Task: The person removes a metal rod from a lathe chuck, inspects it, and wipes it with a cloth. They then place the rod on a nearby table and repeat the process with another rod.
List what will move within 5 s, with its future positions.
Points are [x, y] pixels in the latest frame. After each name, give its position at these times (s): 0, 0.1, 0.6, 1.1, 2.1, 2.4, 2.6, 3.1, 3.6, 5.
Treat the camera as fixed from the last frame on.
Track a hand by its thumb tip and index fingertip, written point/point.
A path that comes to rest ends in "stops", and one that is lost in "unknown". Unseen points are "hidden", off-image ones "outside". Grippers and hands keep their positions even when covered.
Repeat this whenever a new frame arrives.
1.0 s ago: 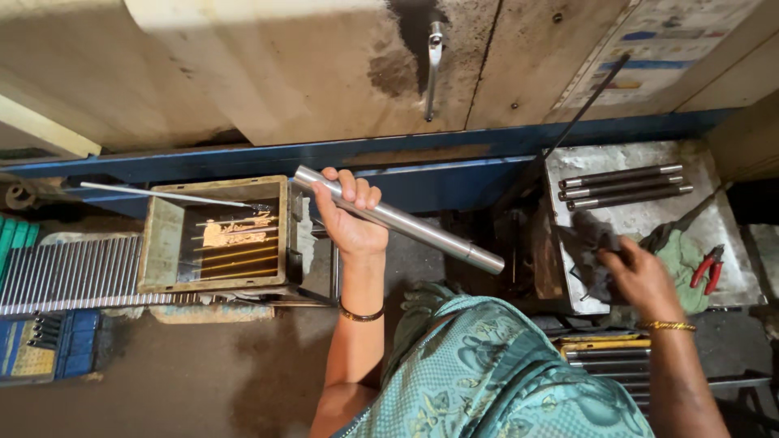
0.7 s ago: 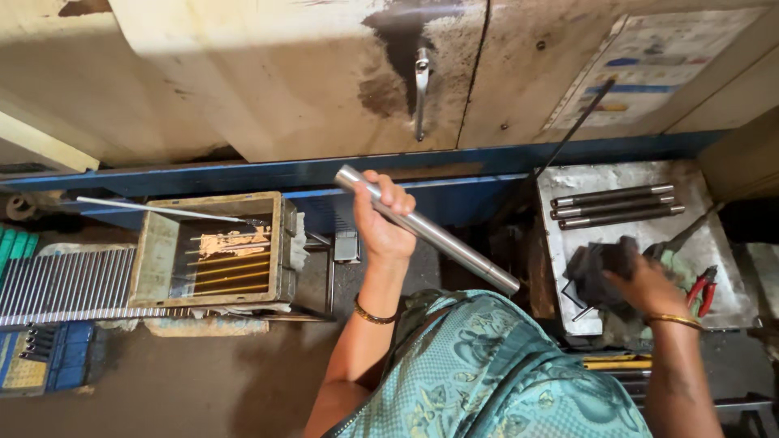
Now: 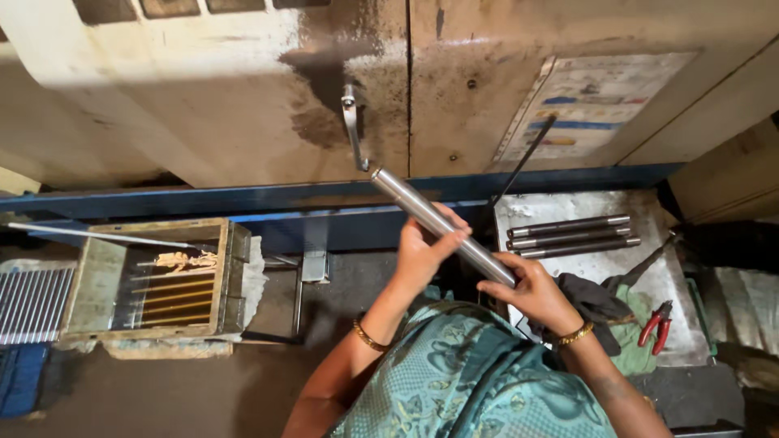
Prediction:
shiny steel rod: [444, 229] [451, 220] [468, 219] [470, 230] [484, 253] [486, 254] [487, 256] [490, 252] [479, 240] [609, 269]
left hand: [465, 232]/[452, 217] [488, 245]/[477, 229] [464, 230]/[458, 215] [426, 214]/[420, 200] [434, 226]/[436, 218] [436, 225]/[438, 220] [436, 225]/[438, 221] [436, 221]/[438, 217] [434, 220]/[435, 219] [455, 253]/[452, 240]
right hand: [482, 286]/[485, 261] [489, 279]/[492, 254] [507, 274]/[513, 247] [507, 280]/[514, 252] [519, 291]/[500, 286] [527, 290]/[502, 292] [529, 289]/[503, 293] [522, 290]/[506, 287] [518, 292]/[510, 270] [588, 275]/[586, 283]

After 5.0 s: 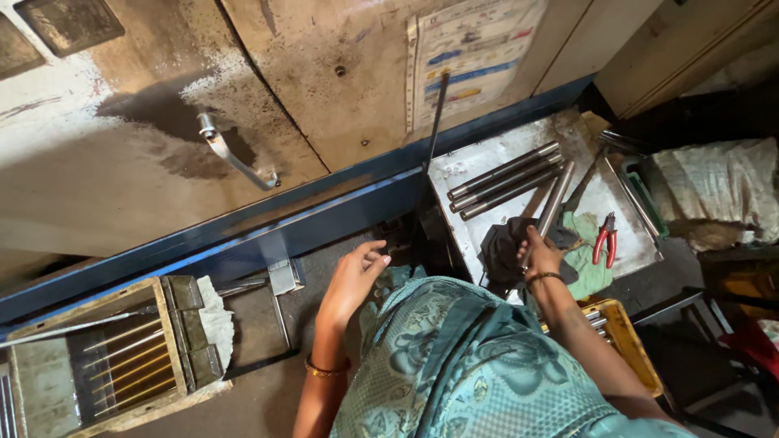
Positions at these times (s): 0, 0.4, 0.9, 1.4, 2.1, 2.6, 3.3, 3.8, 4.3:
shiny steel rod: [548, 213] [534, 212] [522, 200] [519, 207] stops
left hand: [387, 259]/[383, 243] [386, 266]/[382, 247] [389, 271]/[383, 251] [394, 272]/[388, 252] [400, 275]/[394, 254] [382, 272]/[376, 264] [348, 343]/[345, 349] [343, 337]/[344, 343] [335, 341]/[340, 347]
right hand: [530, 224]/[531, 232] [511, 212]/[509, 219] [489, 214]/[496, 210] [492, 216]/[504, 196] [505, 252]/[519, 250] [508, 246]/[519, 248] [503, 247]/[514, 247] [504, 246]/[516, 246] [501, 242]/[517, 238]

